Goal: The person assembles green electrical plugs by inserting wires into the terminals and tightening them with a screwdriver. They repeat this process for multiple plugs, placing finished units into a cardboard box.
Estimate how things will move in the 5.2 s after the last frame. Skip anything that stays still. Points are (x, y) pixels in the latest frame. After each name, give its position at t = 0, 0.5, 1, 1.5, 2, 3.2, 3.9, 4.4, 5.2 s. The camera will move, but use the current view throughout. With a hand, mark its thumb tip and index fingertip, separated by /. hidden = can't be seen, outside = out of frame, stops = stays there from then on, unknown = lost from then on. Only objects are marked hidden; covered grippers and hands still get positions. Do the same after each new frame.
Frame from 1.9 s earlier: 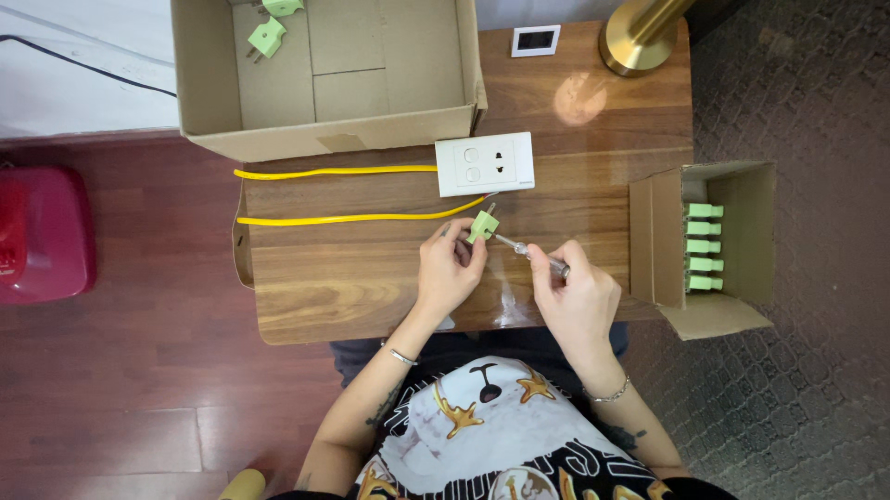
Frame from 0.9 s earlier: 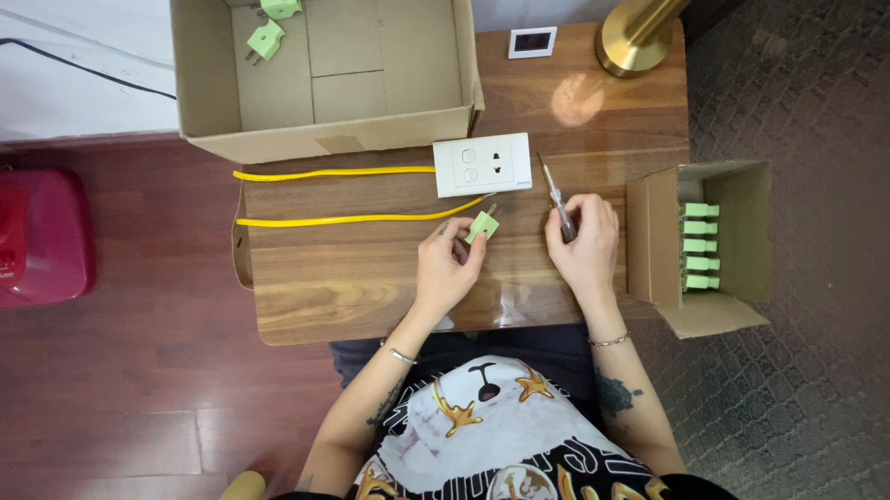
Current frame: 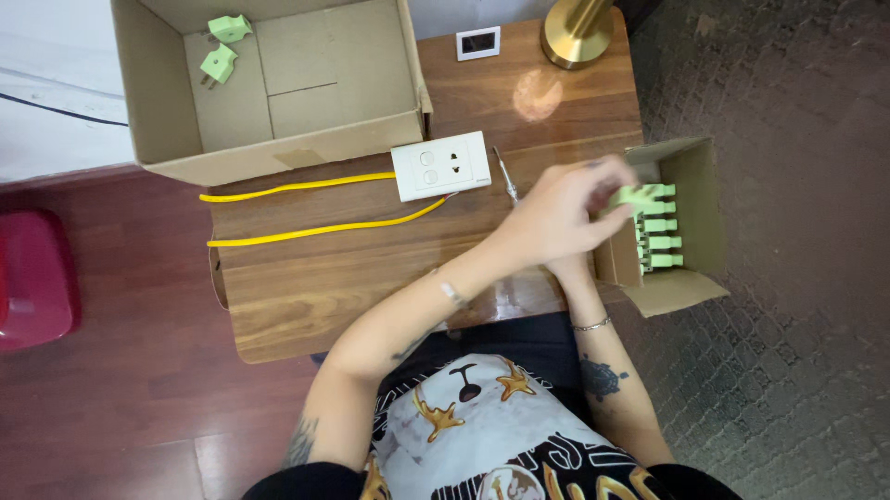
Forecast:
clear-handled screwdriver: (509, 186) (509, 186) (509, 186) (509, 186) (509, 186) (509, 186) (509, 186) (517, 198) (511, 226)
green two-pin plug: (218, 64) (218, 64) (218, 64) (218, 64) (236, 65) (436, 232) (462, 234) stops
left hand: (629, 214)/(631, 196) (674, 183)/(680, 188) (664, 197)/(670, 202) (448, 92)/(457, 92) (222, 66)/(224, 57) (435, 254)/(446, 218) (468, 247)/(446, 257) (470, 244)/(462, 220) (468, 243)/(460, 220)
right hand: (522, 215)/(537, 198) (537, 207)/(540, 202) (540, 205)/(542, 199) (535, 209)/(537, 205) (535, 208)/(535, 204) (529, 211)/(531, 204) (528, 210)/(529, 203) (515, 217)/(534, 212) (498, 227)/(511, 220)

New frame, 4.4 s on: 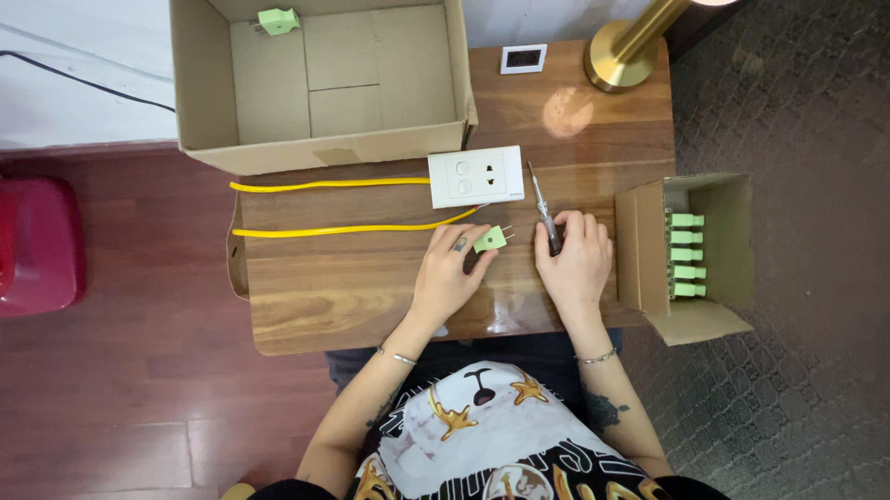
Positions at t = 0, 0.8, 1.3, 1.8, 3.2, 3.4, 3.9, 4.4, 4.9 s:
clear-handled screwdriver: (544, 210) (545, 239) (522, 228) (515, 228) (511, 223) (511, 225) (503, 237) stops
right hand: (539, 229)/(558, 225) (529, 239)/(543, 233) (498, 222)/(520, 225) (491, 225)/(516, 232) (488, 222)/(510, 226) (486, 223)/(509, 229) (486, 238)/(497, 234) (491, 250)/(485, 217) (506, 234)/(484, 228)

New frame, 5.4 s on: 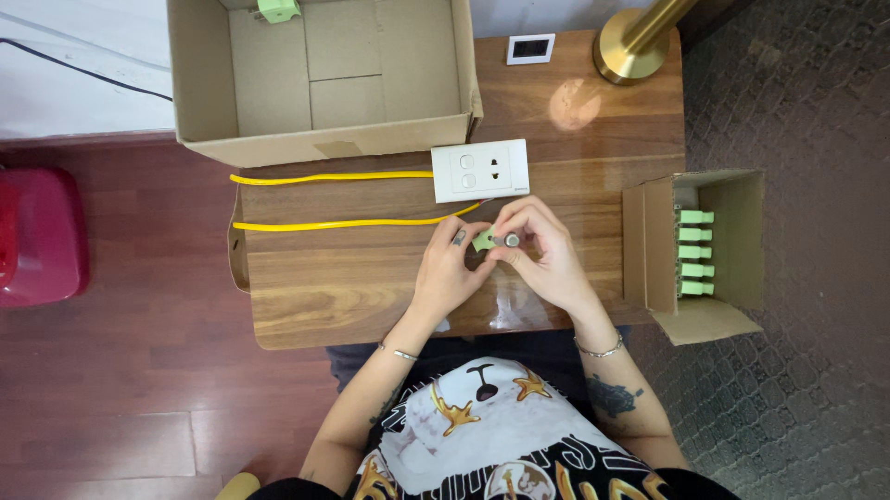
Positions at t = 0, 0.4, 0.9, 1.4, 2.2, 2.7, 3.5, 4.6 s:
clear-handled screwdriver: (509, 240) (508, 229) (512, 243) (509, 231) (504, 229) (503, 235) (500, 236) (563, 193)
right hand: (487, 250)/(497, 235) (514, 234)/(492, 215) (485, 252)/(498, 236) (491, 250)/(494, 211) (504, 241)/(486, 214) (490, 241)/(489, 227) (491, 242)/(492, 227) (563, 212)/(564, 208)

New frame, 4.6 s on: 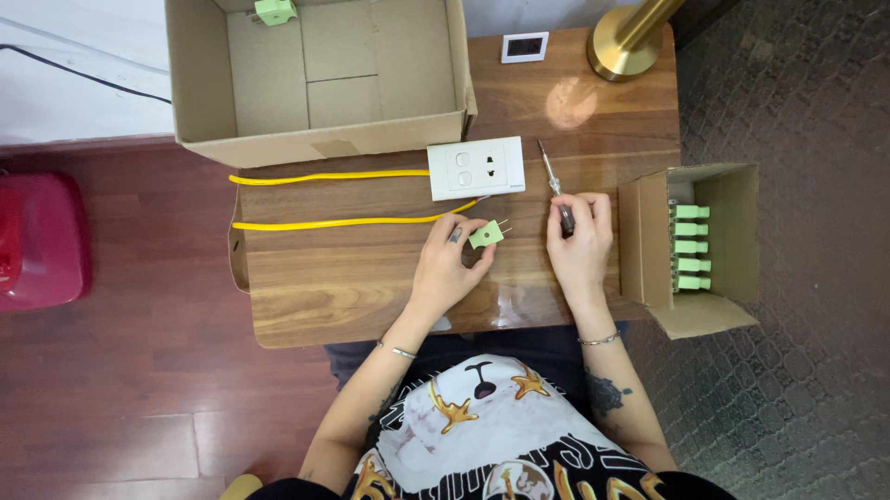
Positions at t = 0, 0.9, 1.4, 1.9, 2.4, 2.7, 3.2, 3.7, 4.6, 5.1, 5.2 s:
green plug cover: hidden hidden hidden hidden (489, 248) (497, 225) (492, 226) (505, 218) stops
left hand: (490, 247)/(484, 225) (482, 249)/(484, 222) (480, 264)/(481, 234) stops
right hand: (557, 208)/(558, 203) (518, 231)/(513, 223) (496, 258)/(495, 236) (491, 264)/(490, 239) (494, 262)/(493, 237) (505, 239)/(508, 214) (505, 234)/(500, 232) (514, 230)/(512, 230) (504, 244)/(504, 244) (513, 238)/(512, 240) (518, 236)/(517, 238)

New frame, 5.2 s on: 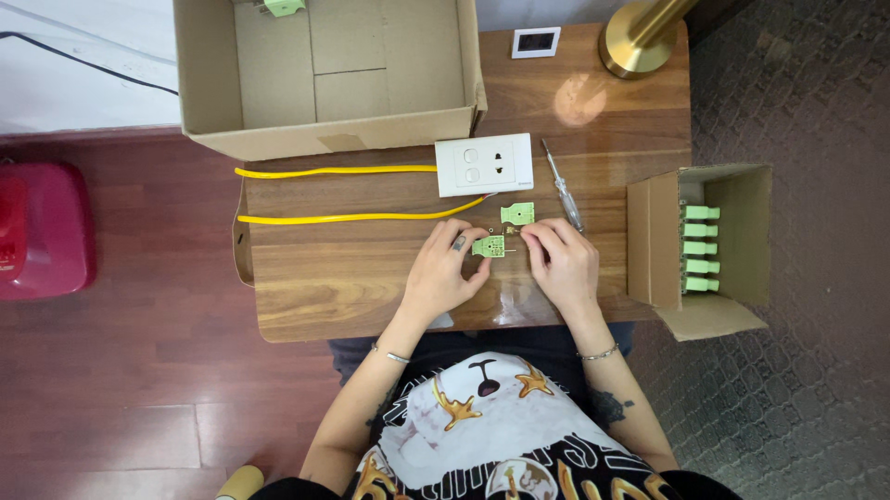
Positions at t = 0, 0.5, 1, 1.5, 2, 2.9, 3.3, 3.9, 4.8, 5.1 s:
yellow electrical cable: (363, 215) (363, 215) (363, 215) (363, 215) (363, 215) (364, 217) (364, 226) (363, 236) stops
left hand: (484, 260)/(487, 237) (484, 259)/(487, 236) (484, 260)/(487, 237) (485, 259)/(487, 235) (487, 260)/(488, 236) (469, 218)/(476, 206) (463, 224)/(471, 216) (466, 252)/(470, 250) stops
right hand: (525, 233)/(524, 235) (519, 240)/(516, 239) (512, 253)/(510, 250) (523, 243)/(521, 243) (527, 241)/(526, 240) (503, 258)/(504, 235) stops

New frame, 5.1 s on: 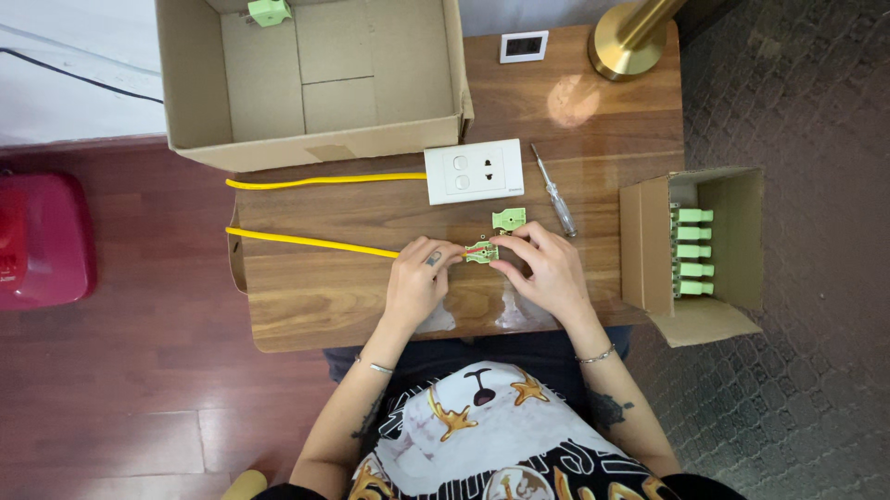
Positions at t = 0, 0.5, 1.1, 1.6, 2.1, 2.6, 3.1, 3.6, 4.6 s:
right hand: (492, 261)/(493, 241) (492, 260)/(494, 241) (492, 260)/(493, 241) (493, 260)/(494, 240) (513, 247)/(513, 245) (503, 255)/(498, 255) (502, 256)/(497, 255) (525, 238)/(523, 235) (508, 244)/(508, 246)

